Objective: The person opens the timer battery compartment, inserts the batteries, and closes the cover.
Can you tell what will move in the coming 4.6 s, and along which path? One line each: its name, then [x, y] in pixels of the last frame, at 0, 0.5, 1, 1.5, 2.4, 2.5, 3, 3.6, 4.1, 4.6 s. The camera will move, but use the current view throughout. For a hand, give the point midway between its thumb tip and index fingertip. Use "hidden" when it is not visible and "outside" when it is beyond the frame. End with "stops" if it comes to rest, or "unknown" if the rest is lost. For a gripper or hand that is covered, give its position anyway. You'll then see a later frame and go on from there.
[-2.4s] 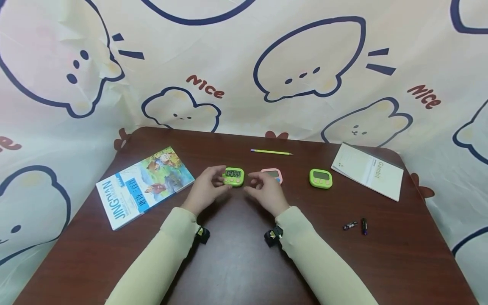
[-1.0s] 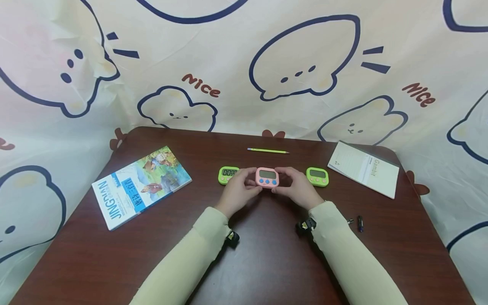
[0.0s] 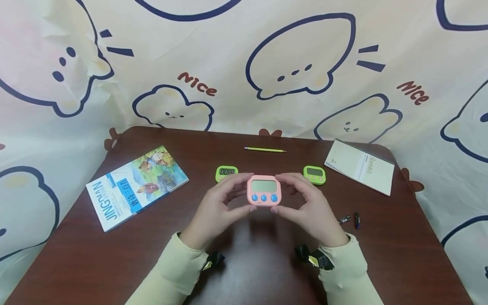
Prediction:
pink digital timer: [264, 191] [264, 196] [265, 195] [263, 201] [262, 200] [262, 200] [263, 203] [264, 206] [268, 210] [268, 212]
pink battery cover: hidden hidden hidden hidden hidden hidden [263, 191] [264, 193] [269, 198] [269, 199]
left hand: [251, 194] [251, 198] [250, 197] [249, 203] [249, 203] [249, 203] [252, 205] [256, 207] [261, 213] [261, 214]

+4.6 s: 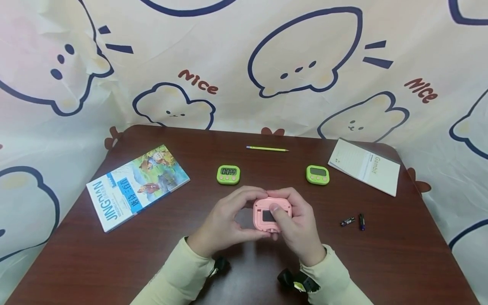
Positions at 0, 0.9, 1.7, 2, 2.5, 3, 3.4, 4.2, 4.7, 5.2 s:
pink battery cover: [272, 202] [270, 202] [278, 199] [298, 194] [301, 218] [303, 225] stops
black battery: [362, 222] [362, 222] [362, 222] [362, 222] [362, 222] [362, 222] [364, 222] [367, 221] [336, 204] [298, 207]
right hand: [264, 200] [272, 201] [288, 194] [304, 191] [303, 214] [303, 223] [315, 216] [363, 222] [334, 206] [296, 205]

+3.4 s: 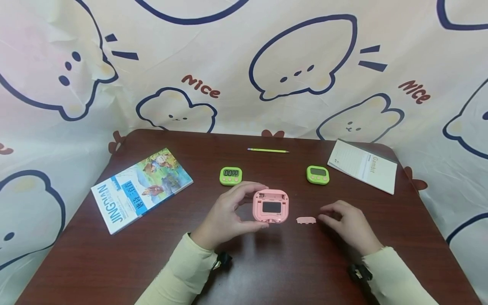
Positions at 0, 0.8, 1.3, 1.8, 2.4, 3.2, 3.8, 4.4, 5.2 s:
pink battery cover: [306, 220] [306, 220] [306, 220] [306, 220] [306, 220] [306, 220] [306, 220] [304, 221] [294, 192]
black battery: [363, 218] [366, 217] [337, 200] [303, 200] [274, 200] [272, 200] [273, 202] [267, 202] [271, 204]
right hand: [316, 214] [362, 219] [334, 204] [299, 202] [282, 201] [281, 198] [285, 198] [304, 221] [299, 196]

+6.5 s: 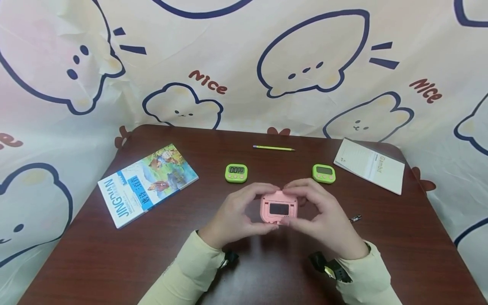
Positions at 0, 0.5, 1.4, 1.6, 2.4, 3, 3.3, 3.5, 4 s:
pink digital timer: [279, 208] [278, 206] [286, 200] [285, 198] [283, 198] [279, 193] [277, 184] [277, 178] [280, 176]
left hand: [273, 210] [270, 209] [269, 204] [267, 202] [267, 195] [268, 196] [265, 187] [265, 180] [268, 178]
right hand: [277, 207] [275, 210] [282, 199] [281, 198] [287, 193] [282, 196] [280, 189] [279, 182] [280, 180]

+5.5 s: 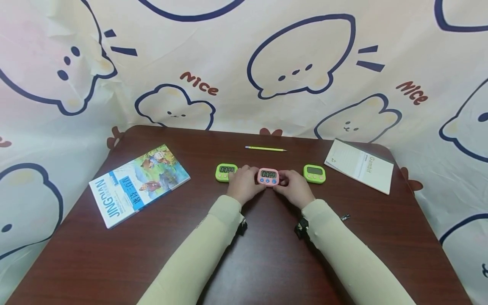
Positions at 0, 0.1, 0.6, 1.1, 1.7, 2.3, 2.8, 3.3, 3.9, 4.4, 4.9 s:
green digital timer: [314, 174] [314, 174] [314, 174] [314, 174] [314, 173] [315, 172] [311, 169] [295, 176] [277, 194] [280, 197] [278, 198]
left hand: [258, 178] [258, 178] [254, 178] [256, 181] [284, 175] [304, 176] [298, 168] [283, 178] [267, 196] [267, 198] [263, 199]
right hand: [271, 181] [271, 181] [271, 181] [294, 170] [313, 173] [314, 174] [310, 171] [294, 179] [279, 196] stops

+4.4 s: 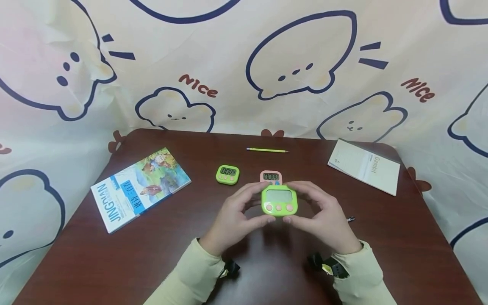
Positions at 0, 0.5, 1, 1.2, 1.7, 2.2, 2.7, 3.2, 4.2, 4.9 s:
green digital timer: [279, 201] [277, 202] [273, 201] [271, 199] [272, 201] [272, 207] [278, 210] [282, 214] [275, 209] [270, 205]
green battery cover: hidden hidden hidden hidden hidden [273, 195] [279, 198] [282, 201] [307, 200] [300, 215]
left hand: [267, 201] [263, 203] [259, 202] [257, 201] [259, 201] [264, 206] [271, 210] [276, 216] [268, 211] [262, 206]
right hand: [278, 202] [278, 200] [278, 197] [276, 200] [278, 203] [279, 203] [273, 201] [275, 204] [309, 198] [299, 217]

